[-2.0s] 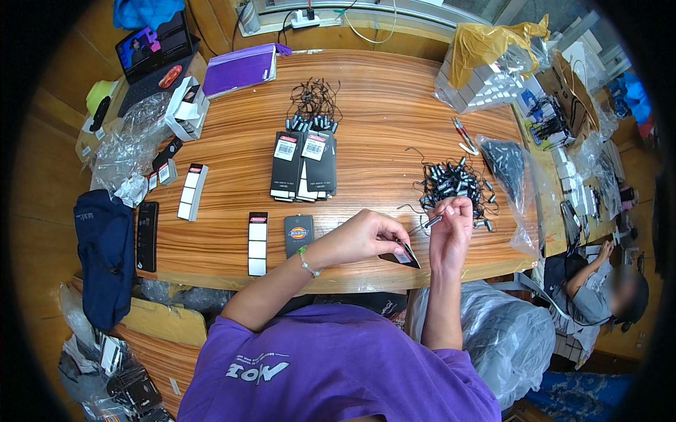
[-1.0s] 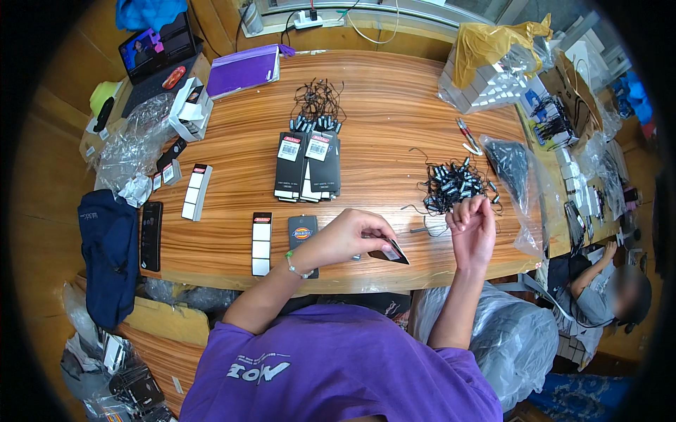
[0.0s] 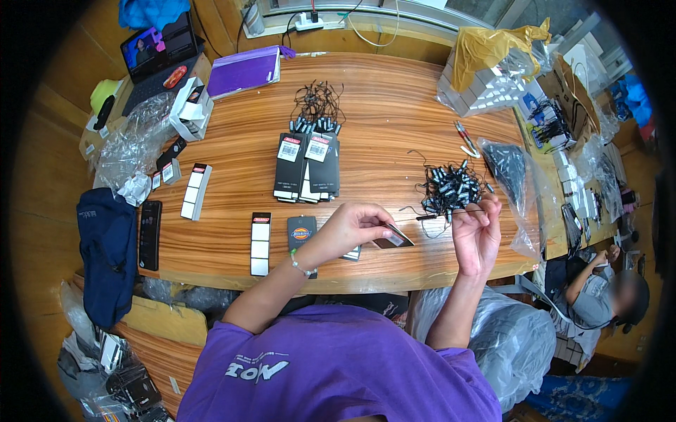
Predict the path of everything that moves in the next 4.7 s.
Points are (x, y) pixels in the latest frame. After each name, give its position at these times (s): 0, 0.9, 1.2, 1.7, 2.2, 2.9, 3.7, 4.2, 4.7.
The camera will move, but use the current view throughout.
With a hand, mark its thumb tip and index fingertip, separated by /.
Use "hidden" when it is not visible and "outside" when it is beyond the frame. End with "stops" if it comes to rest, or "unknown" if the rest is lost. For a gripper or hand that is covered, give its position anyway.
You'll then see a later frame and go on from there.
black hang tag with barcode label: (392, 238) (382, 204) (382, 204) (382, 203) (388, 201) (384, 202) (376, 194) hidden hidden
black string with seal fastener: (427, 217) (407, 211) (396, 207) hidden hidden hidden hidden (449, 214) (463, 207)
left hand: (389, 234)/(393, 230) (376, 203)/(375, 191) (377, 203)/(374, 194) (377, 206)/(377, 198) (381, 209)/(380, 204) (378, 208)/(378, 201) (386, 225)/(397, 217) (325, 227)/(323, 185) (248, 239)/(252, 211)
right hand: (499, 206)/(492, 188) (411, 213)/(411, 210) (396, 213)/(400, 211) (391, 209)/(394, 207) (389, 210)/(391, 214) (388, 212)/(391, 209) (410, 211)/(407, 210) (460, 208)/(452, 204) (468, 213)/(467, 205)

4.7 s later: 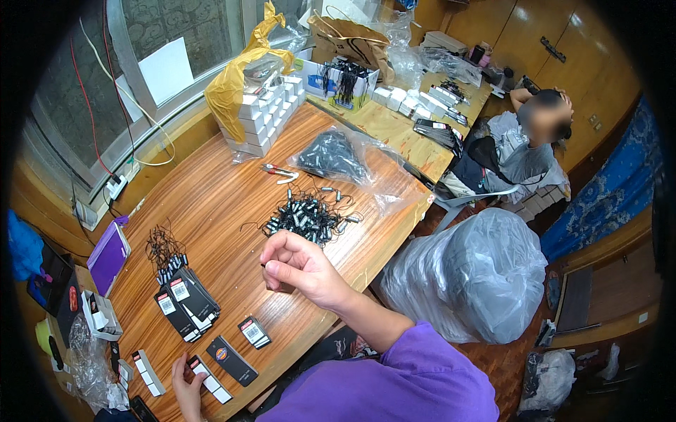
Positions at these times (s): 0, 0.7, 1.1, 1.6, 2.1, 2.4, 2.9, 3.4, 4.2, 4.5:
black hang tag with barcode label: hidden hidden (252, 312) (253, 314) (255, 312) (252, 310) (235, 322) (238, 304) (245, 313) (252, 324)
black string with seal fastener: (262, 266) (255, 280) (234, 280) (234, 285) (237, 284) (239, 284) (223, 282) (229, 300) (234, 302) (236, 307)
long white label strip: (209, 380) (199, 374) (220, 315) (219, 314) (193, 303) (187, 309) hidden hidden hidden hidden
left hand: (204, 379)/(189, 358) (177, 369)/(165, 365) (225, 298)/(215, 285) (232, 301)/(228, 292) (237, 307)/(234, 296) (240, 306)/(239, 298) (252, 298)/(237, 275) (240, 299)/(233, 288) (234, 306)/(231, 295) (234, 309)/(234, 301)
right hand: (269, 267)/(266, 259) (261, 282)/(258, 268) (240, 285)/(236, 275) (239, 284)/(237, 274) (240, 281)/(241, 282) (243, 269)/(243, 272) (248, 265)/(246, 268) (251, 261)/(249, 259) (248, 303)/(243, 292) (246, 311)/(241, 296)

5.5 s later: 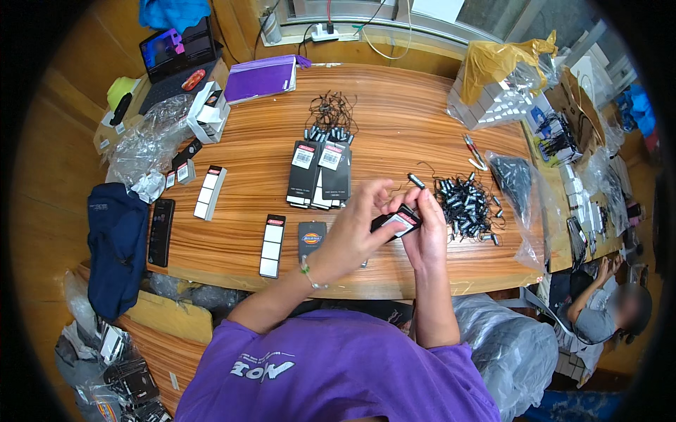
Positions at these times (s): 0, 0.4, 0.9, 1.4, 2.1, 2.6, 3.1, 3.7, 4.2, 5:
black hang tag with barcode label: (395, 224) (373, 220) (305, 170) stops
black string with seal fastener: (416, 181) (416, 180) (337, 93) (323, 127) hidden hidden hidden hidden hidden hidden
black hang tag with logo: (312, 244) (312, 244) (312, 244) (312, 244) (306, 253) (304, 248) (339, 256) (350, 265) (417, 254) (400, 266)
small barcode tag: (360, 252) (360, 252) (360, 252) (360, 252) (361, 248) (361, 244) (335, 248) (346, 257) (414, 256) (403, 267)
black string with seal fastener: hidden hidden hidden hidden hidden hidden hidden (474, 238) (425, 234) (417, 243)
left hand: (401, 221)/(390, 180) (375, 219)/(380, 187) (308, 157)/(302, 139) (303, 183)/(294, 157) (316, 256)/(311, 217) (310, 240)/(307, 221) (327, 244)/(329, 226) (341, 251)/(343, 236) (414, 256)/(419, 252) (402, 261)/(410, 257)
right hand: (429, 191)/(410, 200) (439, 163)/(421, 163) (361, 47)/(353, 57) (330, 81)/(329, 91) (366, 254)/(371, 227) (370, 238)/(372, 231) (364, 243)/(369, 224) (465, 230)/(467, 231) (433, 234)/(431, 229) (486, 239)/(488, 214)

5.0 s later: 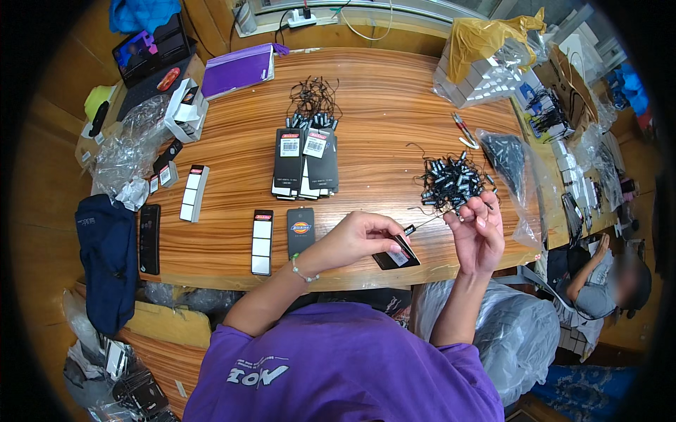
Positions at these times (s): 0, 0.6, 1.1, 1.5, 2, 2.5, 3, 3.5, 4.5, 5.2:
black hang tag with logo: (395, 254) (386, 214) (380, 213) (386, 206) (390, 207) (374, 200) (391, 229) (395, 233) hidden (389, 220)
small barcode tag: (398, 254) (386, 211) (382, 209) (385, 206) (386, 215) (388, 226) (389, 240) (413, 232) hidden hidden
black string with seal fastener: (411, 229) (410, 218) (408, 211) (405, 206) (403, 200) (424, 200) (408, 223) (421, 219) hidden hidden
long white label strip: (262, 242) (262, 242) (262, 242) (262, 242) (262, 242) (262, 242) (262, 242) (260, 245) (366, 214) (319, 175)
left hand: (397, 248)/(404, 243) (379, 212)/(381, 199) (379, 210)/(379, 202) (380, 213)/(380, 205) (378, 224)/(381, 213) (381, 225)/(389, 217) (373, 219)/(374, 212) (268, 237)/(265, 210) (373, 206)/(371, 194) (374, 214)/(388, 206)
right hand: (483, 220)/(483, 194) (414, 214)/(417, 208) (395, 213)/(404, 203) (396, 212)/(405, 203) (394, 213)/(400, 200) (439, 192)/(436, 191) (482, 186)/(470, 180) (478, 188)/(472, 176) (390, 205)/(399, 183) (395, 197)/(390, 195)

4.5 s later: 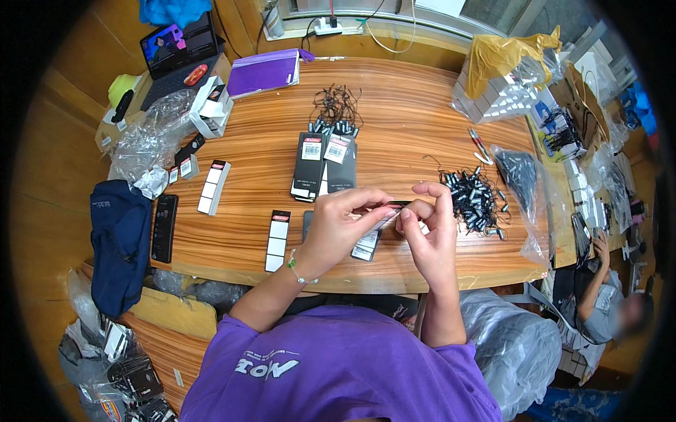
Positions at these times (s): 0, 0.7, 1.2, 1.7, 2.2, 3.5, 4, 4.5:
black hang tag with logo: hidden (404, 225) (402, 239) (391, 241) (412, 235) (394, 227) (380, 240) (379, 214)
black string with seal fastener: hidden hidden (410, 209) (408, 210) (410, 224) (397, 207) (396, 219) (391, 195)
long white label strip: (382, 217) (339, 178) (393, 197) (410, 223) hidden hidden hidden hidden
left hand: (388, 211)/(388, 200) (389, 219)/(403, 213) (385, 205)/(386, 199) (390, 205)/(384, 198) (403, 231)/(403, 217) (387, 211)/(392, 200) (385, 219)/(393, 210) (379, 200)/(382, 186)
right hand: (405, 212)/(414, 191) (410, 205)/(405, 202) (471, 180)/(461, 182) (467, 177)/(463, 175) (474, 180)/(469, 177) (409, 205)/(420, 196) (403, 223)/(416, 201) (395, 204)/(380, 201)

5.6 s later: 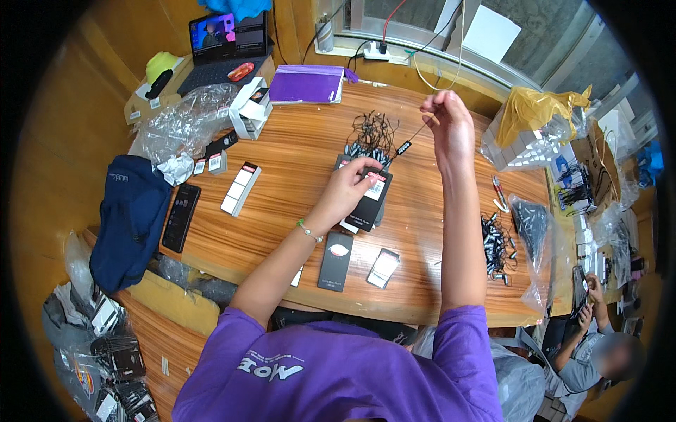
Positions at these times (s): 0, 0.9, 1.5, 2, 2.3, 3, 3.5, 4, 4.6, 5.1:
black string with seal fastener: (404, 148) (382, 154) hidden hidden hidden hidden hidden hidden hidden hidden
black hang tag with logo: (335, 262) (335, 262) (336, 265) (331, 274) (364, 281) (371, 281) (370, 282) stops
small barcode tag: (383, 267) (383, 267) (383, 267) (390, 266) (367, 275) (372, 272) (371, 275) stops
black string with seal fastener: hidden hidden hidden hidden hidden hidden hidden (480, 265) (478, 261) (503, 260)
left hand: (377, 181)/(381, 171) (309, 246)/(307, 224) (350, 264)/(351, 236) (341, 251)/(345, 236) (363, 265)/(366, 251) (364, 266)/(365, 255) (363, 267)/(366, 258) (363, 269)/(367, 260) (368, 269)/(371, 261) (375, 271)/(378, 261)
right hand: (450, 94)/(439, 101) (401, 143)/(403, 141) (394, 270)/(401, 252) (399, 265)/(406, 257) (369, 276)/(383, 251) (479, 262)/(487, 261) (492, 264)/(493, 263) (480, 268)/(482, 263) (479, 266)/(480, 263) (500, 258)/(503, 257)

